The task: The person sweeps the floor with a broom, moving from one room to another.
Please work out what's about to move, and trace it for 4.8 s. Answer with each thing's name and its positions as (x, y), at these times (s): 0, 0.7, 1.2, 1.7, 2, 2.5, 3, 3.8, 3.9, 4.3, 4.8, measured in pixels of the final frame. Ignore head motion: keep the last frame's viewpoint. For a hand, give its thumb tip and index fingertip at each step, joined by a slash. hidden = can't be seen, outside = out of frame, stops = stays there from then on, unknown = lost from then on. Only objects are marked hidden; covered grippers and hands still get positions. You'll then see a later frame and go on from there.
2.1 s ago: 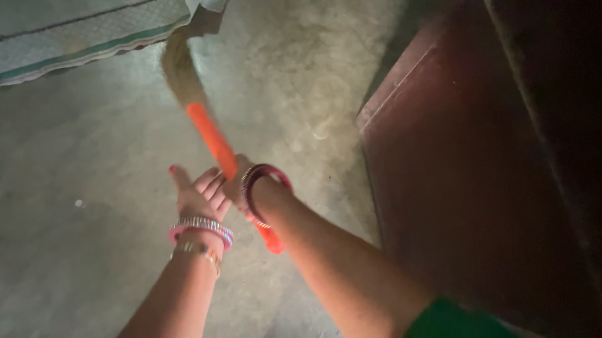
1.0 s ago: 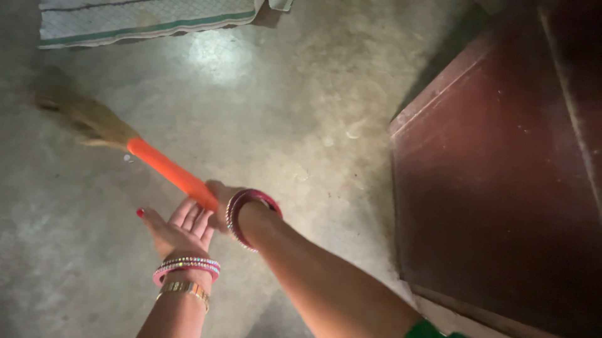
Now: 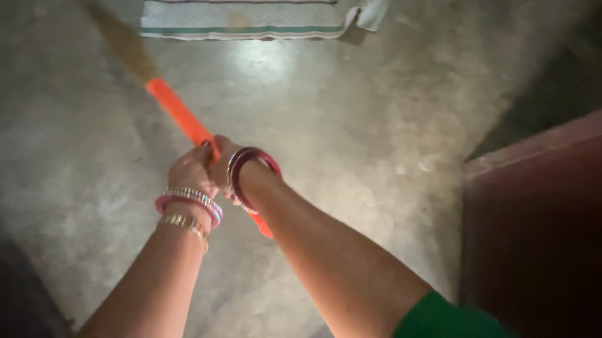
grass broom with orange handle: (163, 95) (103, 136) (125, 185) (169, 277) (204, 206) (222, 266) (281, 175) (222, 134) (215, 107) (296, 57) (311, 8)
left hand: (205, 144)/(216, 145) (189, 163)/(194, 160) (207, 189)/(209, 190) (255, 241)/(255, 238) (290, 225)/(292, 219) (297, 246)/(301, 249) (329, 203)/(332, 205) (278, 172)/(282, 175) (273, 155)/(279, 156) (299, 119)/(303, 124) (330, 89)/(333, 93)
right hand: (207, 171)/(206, 150) (190, 201)/(180, 169) (216, 213)/(209, 183) (272, 264)/(244, 240) (316, 267)/(290, 242) (350, 288)/(316, 260) (345, 254)/(332, 213) (304, 208)/(289, 177) (299, 190)/(285, 158) (304, 127)/(307, 126) (343, 95)/(339, 79)

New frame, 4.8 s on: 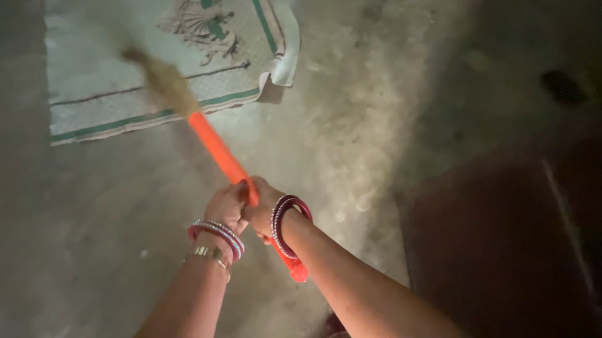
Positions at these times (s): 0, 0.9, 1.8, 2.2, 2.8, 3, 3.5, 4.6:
grass broom with orange handle: (201, 127) (222, 91) (130, 112) (114, 164) (37, 123) (28, 185) (38, 81) outside
left hand: (245, 183)/(251, 183) (254, 139)/(262, 143) (180, 159)/(194, 161) (171, 186)/(187, 187) (100, 145)/(123, 152) (106, 179)/(129, 189) (103, 119)/(120, 127) (26, 113)/(43, 115)
right hand: (246, 211)/(243, 188) (254, 166)/(253, 147) (193, 183)/(191, 163) (184, 210)/(181, 193) (105, 178)/(106, 159) (121, 202)/(115, 186) (102, 136)/(102, 121) (21, 125)/(26, 114)

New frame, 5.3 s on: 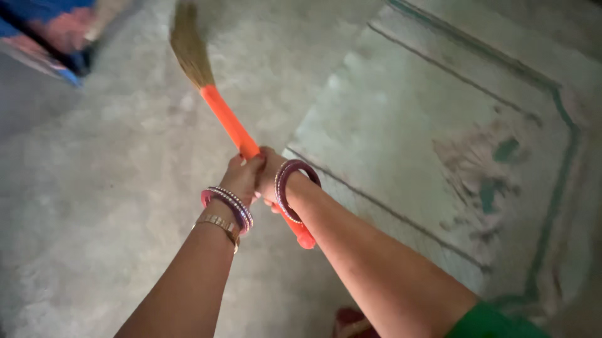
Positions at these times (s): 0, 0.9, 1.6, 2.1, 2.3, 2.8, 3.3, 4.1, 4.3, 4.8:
grass broom with orange handle: (214, 99) (60, 214) outside outside outside outside outside outside outside outside
left hand: (261, 156)/(260, 156) (189, 213)/(193, 213) (193, 320)/(206, 314) outside outside outside outside outside outside outside
right hand: (247, 182)/(250, 153) (198, 251)/(164, 235) outside/(179, 330) outside outside outside outside outside outside outside

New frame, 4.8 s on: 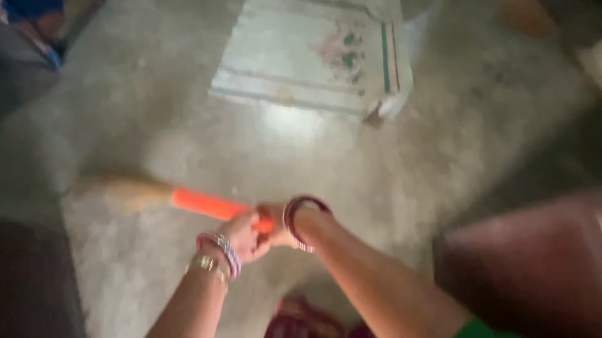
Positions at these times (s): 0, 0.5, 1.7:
grass broom with orange handle: (186, 200) (184, 322) outside
left hand: (261, 212)/(268, 216) (274, 320)/(277, 319) outside
right hand: (264, 250)/(257, 230) outside outside

